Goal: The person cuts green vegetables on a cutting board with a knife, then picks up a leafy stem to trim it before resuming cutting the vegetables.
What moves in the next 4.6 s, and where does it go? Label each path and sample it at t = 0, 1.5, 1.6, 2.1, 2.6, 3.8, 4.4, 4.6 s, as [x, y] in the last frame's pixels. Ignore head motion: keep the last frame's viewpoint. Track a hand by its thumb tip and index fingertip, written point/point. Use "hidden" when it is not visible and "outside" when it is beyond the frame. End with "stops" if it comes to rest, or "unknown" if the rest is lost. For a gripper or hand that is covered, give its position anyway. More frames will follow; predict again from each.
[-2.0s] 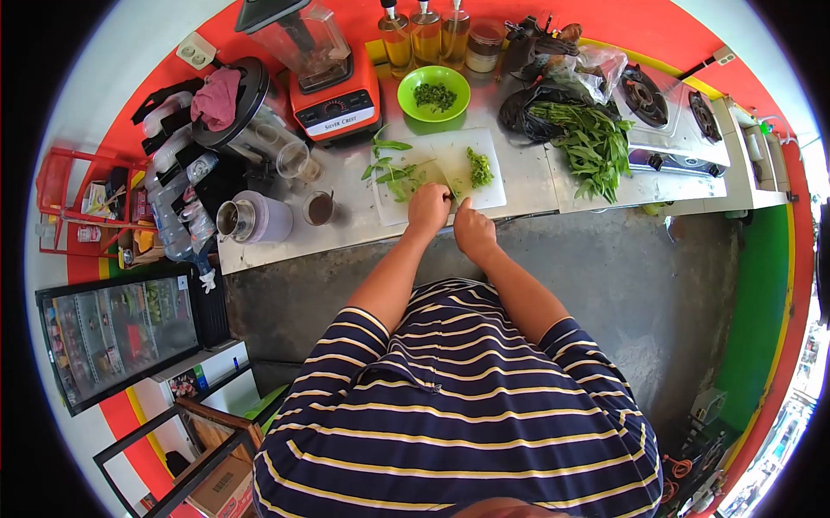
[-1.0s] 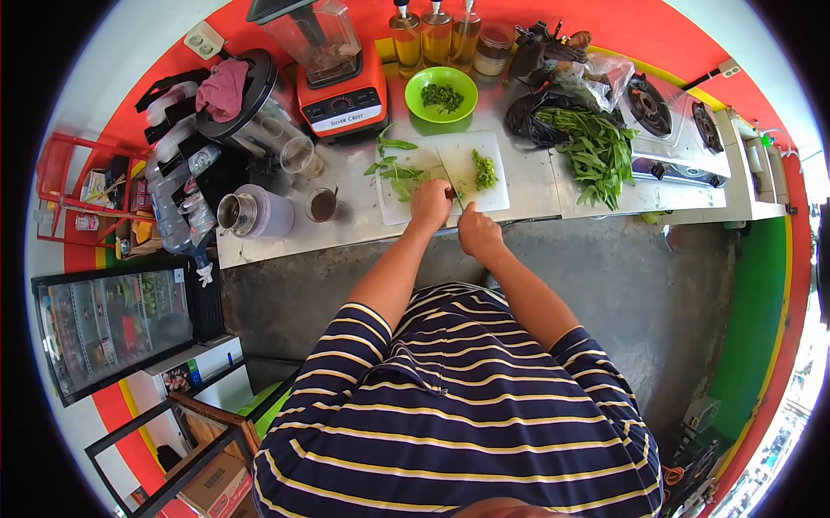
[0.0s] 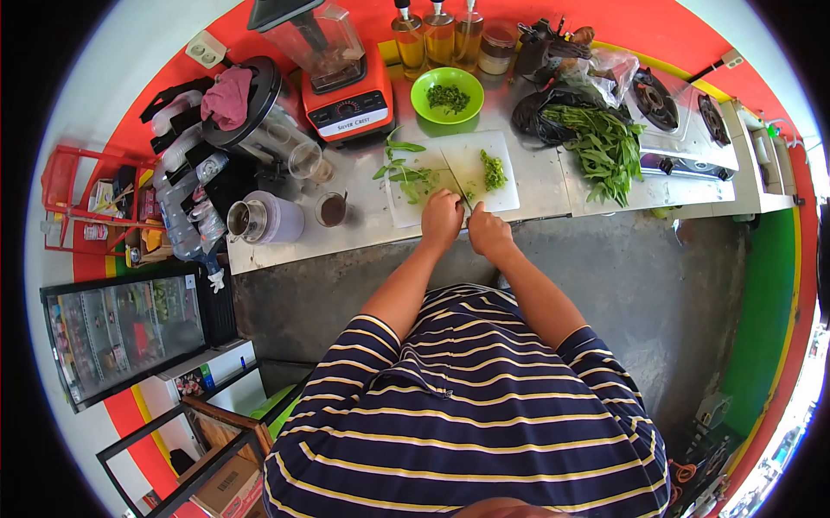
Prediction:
kitchen knife: [458, 184] [453, 186] [452, 186] [452, 194] [451, 197] [445, 190] [450, 178] [471, 169]
left hand: [459, 201]/[459, 201] [453, 199]/[452, 197] [454, 199]/[453, 197] [450, 203]/[452, 202] [449, 203]/[449, 201] [446, 202]/[447, 203] [442, 208]/[443, 200] [442, 210]/[443, 200]
right hand: [475, 220]/[482, 212] [472, 223]/[476, 213] [472, 223]/[476, 214] [471, 229]/[476, 224] [469, 230]/[474, 222] [463, 224]/[469, 215] [459, 213]/[474, 209] [475, 200]/[489, 197]

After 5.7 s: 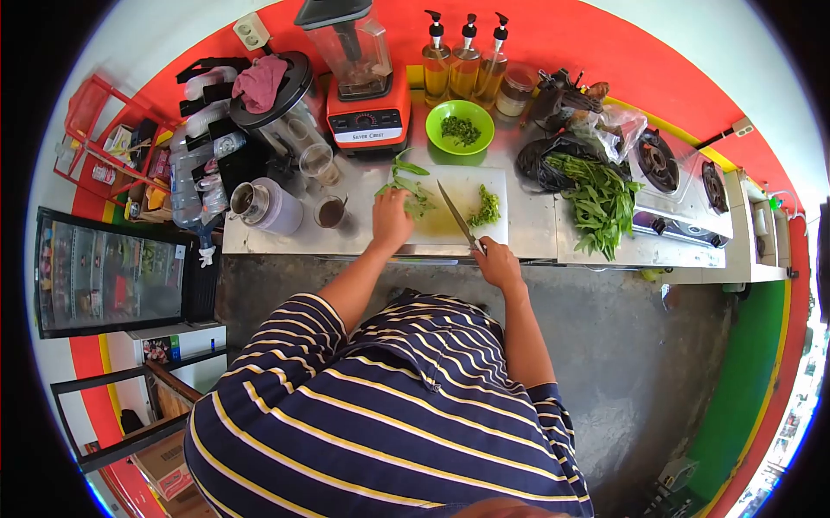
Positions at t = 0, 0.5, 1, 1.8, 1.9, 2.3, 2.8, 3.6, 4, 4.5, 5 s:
thin green stalks: [407, 206] [403, 213] [405, 209] [458, 228] [458, 228] [459, 227] [457, 228] stops
left hand: [404, 209]/[410, 189] [407, 217]/[403, 205] [405, 205]/[408, 199] [453, 226]/[455, 227] [453, 229]/[456, 229] [454, 226]/[458, 223] [451, 224]/[455, 223] stops

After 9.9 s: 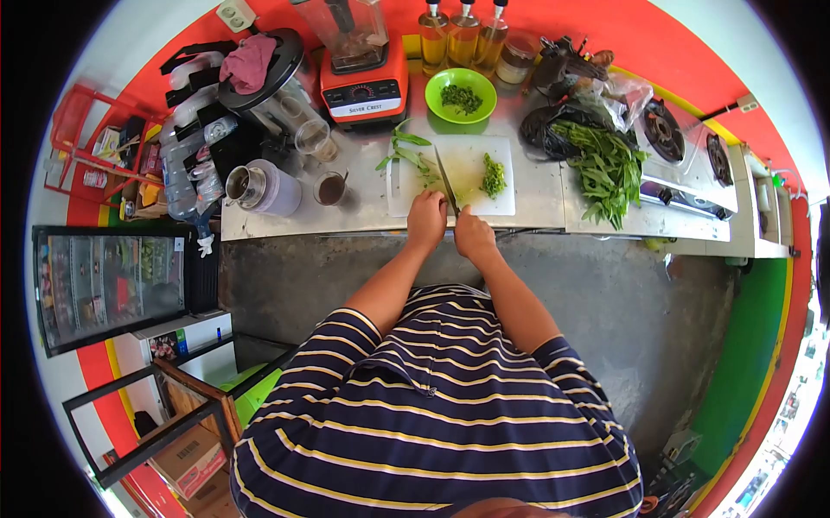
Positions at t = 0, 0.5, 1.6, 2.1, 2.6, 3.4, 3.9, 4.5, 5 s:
kitchen knife: [446, 183] [464, 180] [457, 187] [456, 183] [454, 180] [452, 180] [451, 183] [469, 174] [459, 182]
right hand: [463, 223]/[469, 214] [476, 218]/[482, 213] [467, 226]/[474, 215] [467, 222]/[473, 211] [467, 220]/[473, 210] [466, 223]/[472, 213] [463, 226]/[469, 216] [478, 217]/[483, 211] [469, 222]/[478, 216]

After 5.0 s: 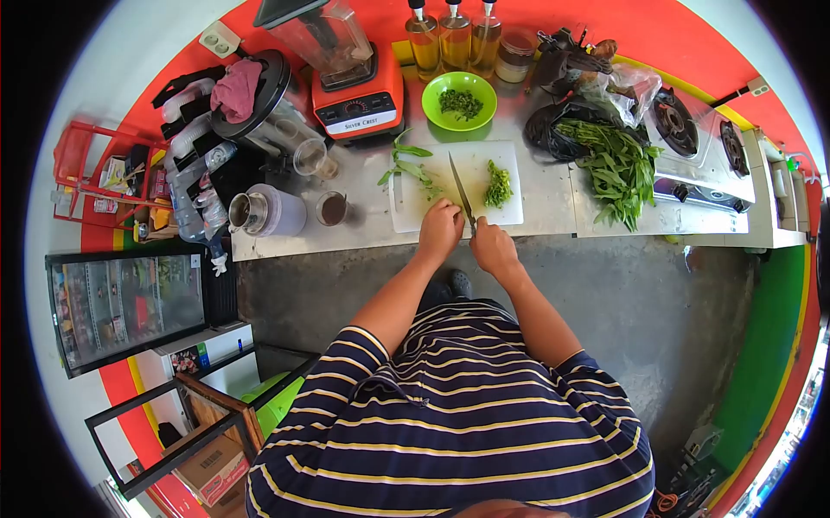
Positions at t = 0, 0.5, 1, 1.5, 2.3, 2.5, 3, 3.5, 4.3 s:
kitchen knife: [463, 193] [457, 192] [457, 198] [455, 196] [484, 211] [488, 208] [492, 204] [457, 210] [498, 213]
leafy green stem: [407, 170] [407, 170] [407, 170] [407, 170] [407, 170] [401, 170] [404, 189] [410, 202] [408, 191]
left hand: [461, 210]/[461, 210] [455, 207]/[454, 206] [453, 208]/[454, 208] [450, 208]/[450, 208] [404, 200]/[407, 183] [407, 188]/[417, 167] [402, 191]/[402, 185] [401, 206]/[404, 188] [458, 199]/[456, 189]
right hand: [476, 234]/[484, 227] [474, 233]/[478, 222] [472, 237]/[479, 225] [467, 238]/[474, 229] [506, 237]/[516, 228] [505, 236]/[513, 229] [513, 230]/[519, 226] [482, 233]/[488, 231] [514, 245]/[522, 241]

